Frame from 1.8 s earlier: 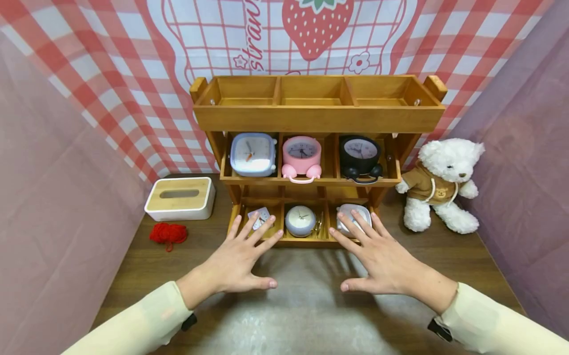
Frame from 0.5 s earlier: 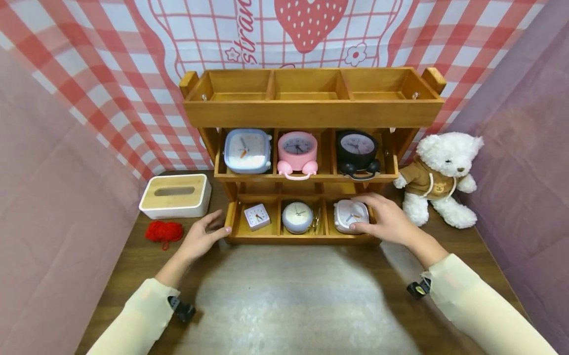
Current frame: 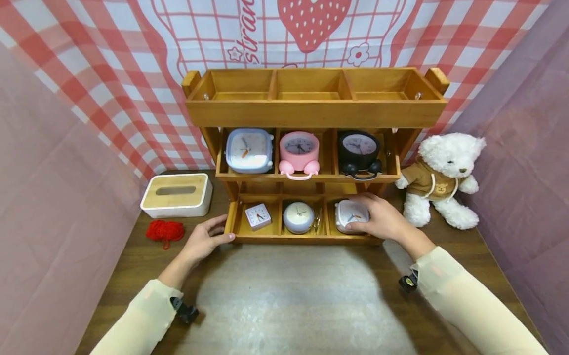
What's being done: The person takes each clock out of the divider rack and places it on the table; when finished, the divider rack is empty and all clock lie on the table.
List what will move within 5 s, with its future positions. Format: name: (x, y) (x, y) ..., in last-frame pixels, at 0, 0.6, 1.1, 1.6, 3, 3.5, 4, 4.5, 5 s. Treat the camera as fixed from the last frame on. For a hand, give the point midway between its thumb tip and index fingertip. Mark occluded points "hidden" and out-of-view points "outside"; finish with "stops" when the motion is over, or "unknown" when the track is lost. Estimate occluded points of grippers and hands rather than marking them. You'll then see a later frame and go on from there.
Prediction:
white rounded-square clock: (353, 216) (351, 216) (350, 215) (349, 216) (327, 226) (284, 253) (254, 269) (248, 272) (247, 272)
right hand: (346, 213) (344, 214) (345, 217) (344, 217) (320, 226) (276, 254) (246, 270) (240, 272) (239, 274)

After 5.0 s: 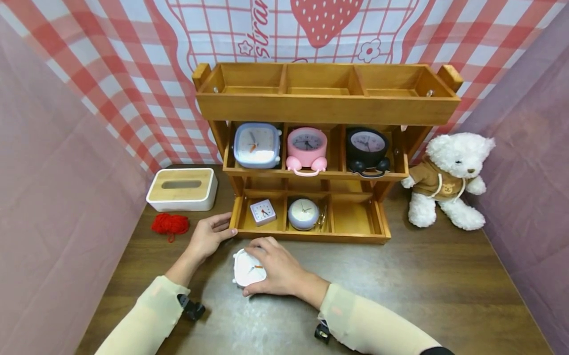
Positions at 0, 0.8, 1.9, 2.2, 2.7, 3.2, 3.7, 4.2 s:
round lavender-gray clock: (304, 213) (304, 213) (304, 215) (303, 215) (303, 214) (303, 214) (301, 220) (304, 254)
right hand: (244, 269) (273, 237) (301, 210) (300, 211) (299, 214) (299, 213) (299, 219) (301, 253)

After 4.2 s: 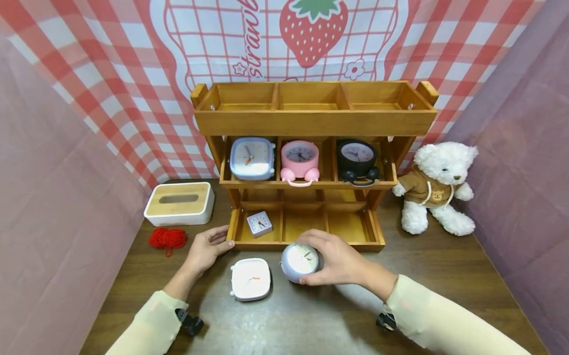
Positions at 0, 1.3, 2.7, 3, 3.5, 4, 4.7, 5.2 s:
round lavender-gray clock: (300, 262) (304, 283) stops
right hand: (297, 261) (299, 284) (272, 225) (264, 220) (254, 220) (256, 226) stops

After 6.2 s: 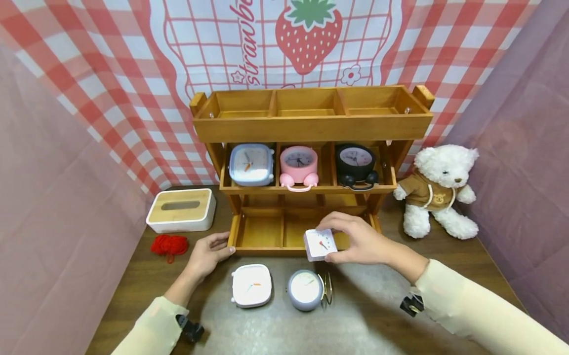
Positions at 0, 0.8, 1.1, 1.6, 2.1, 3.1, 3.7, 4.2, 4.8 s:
small square purple clock: (320, 244) (375, 276) (374, 286) (374, 290) stops
right hand: (321, 244) (375, 277) (373, 286) (373, 291) (372, 291) (378, 230) (371, 189) (364, 177) (357, 177)

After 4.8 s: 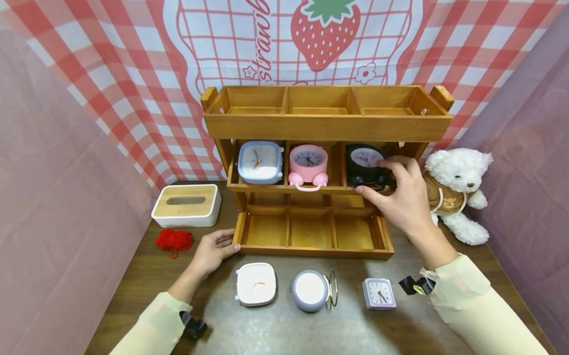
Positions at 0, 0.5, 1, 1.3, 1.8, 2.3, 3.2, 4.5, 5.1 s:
black twin-bell alarm clock: (366, 165) (369, 173) (372, 175) (371, 174) (358, 203) (300, 284) (257, 338) (251, 340) (251, 340)
right hand: (368, 178) (369, 185) (372, 184) (373, 183) (365, 218) (312, 294) (266, 344) (262, 342) (285, 286)

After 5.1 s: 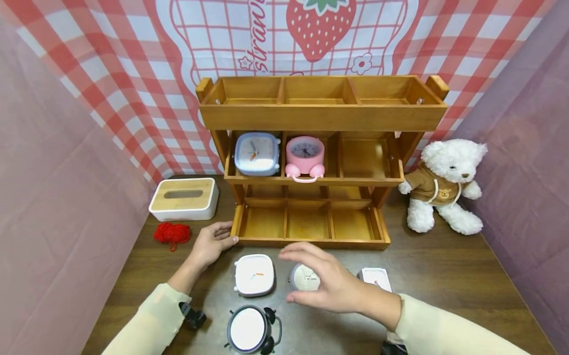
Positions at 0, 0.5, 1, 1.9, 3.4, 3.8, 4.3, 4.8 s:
pink twin-bell alarm clock: (305, 156) (305, 156) (305, 156) (305, 161) (305, 164) (305, 165) (305, 167) (317, 196)
right hand: (283, 276) (309, 208) (309, 175) (306, 175) (307, 170) (306, 167) (307, 169) (319, 196)

